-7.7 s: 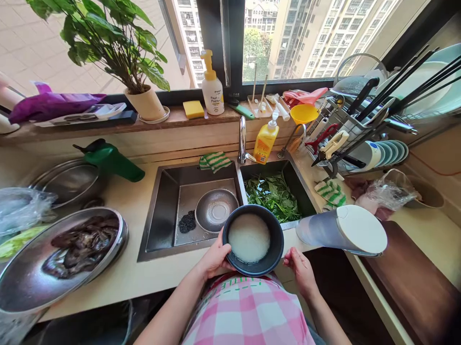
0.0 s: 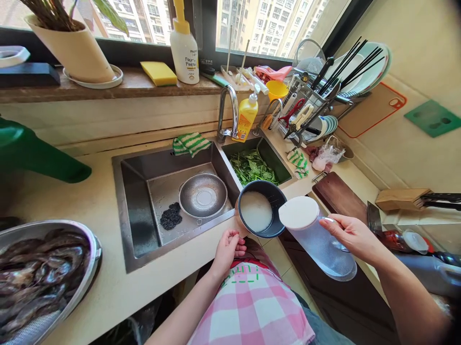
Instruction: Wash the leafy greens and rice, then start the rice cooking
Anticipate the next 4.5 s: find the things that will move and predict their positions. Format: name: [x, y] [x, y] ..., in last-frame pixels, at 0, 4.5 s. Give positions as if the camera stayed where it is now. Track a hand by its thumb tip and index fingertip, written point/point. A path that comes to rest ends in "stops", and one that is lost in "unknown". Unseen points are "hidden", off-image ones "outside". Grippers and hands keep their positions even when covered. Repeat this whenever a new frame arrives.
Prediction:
clear plastic bag of food: [326, 156] [392, 156]
right hand: [319, 222]/[329, 235] [392, 153]/[387, 156]

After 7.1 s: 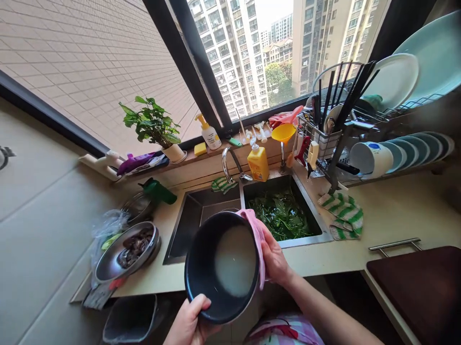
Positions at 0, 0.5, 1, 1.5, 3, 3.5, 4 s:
black rice cooker inner pot: hidden hidden [209, 273] [202, 303] [270, 245] [243, 280] [240, 264]
pink cloth: [256, 240] [297, 244] [329, 248] [249, 256] hidden hidden [218, 314]

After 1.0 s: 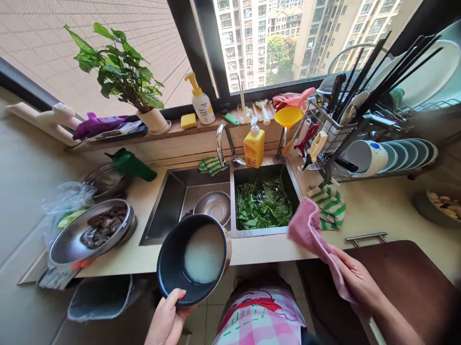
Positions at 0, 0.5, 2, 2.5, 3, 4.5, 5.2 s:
black rice cooker inner pot: [194, 260] [185, 290] [261, 235] [233, 271] [229, 253] [208, 254] [213, 250]
pink cloth: [317, 240] [236, 242] hidden hidden [203, 303] [178, 342] [229, 308]
left hand: [188, 289]/[182, 286] [179, 323]/[170, 331] unknown
right hand: [317, 257]/[312, 248] [229, 263]/[223, 251] [271, 261]/[277, 268] [253, 287]/[264, 290] [245, 268]/[256, 265] [226, 264]/[227, 260] [231, 291]/[230, 272]

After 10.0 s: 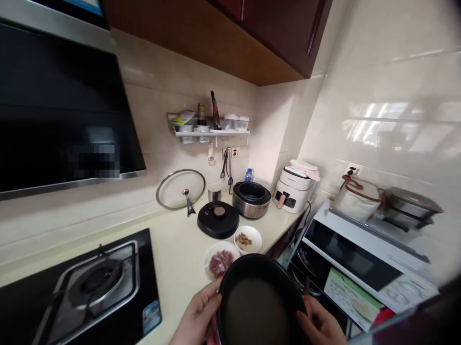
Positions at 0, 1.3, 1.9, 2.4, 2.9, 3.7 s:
black rice cooker inner pot: [261, 305] [258, 180] [254, 189] [254, 189] [254, 189] hidden
black rice cooker lid: [218, 218] [218, 218] [218, 218] [221, 218] [218, 215] [260, 182]
left hand: [228, 290]/[232, 277] [250, 175]/[245, 175] [246, 189]/[241, 188] [230, 209]/[218, 203] [223, 202]/[214, 200] [263, 173]/[254, 171]
right hand: [296, 307]/[309, 323] [264, 173]/[267, 175] [261, 183]/[264, 185] [271, 190]/[272, 192] unknown

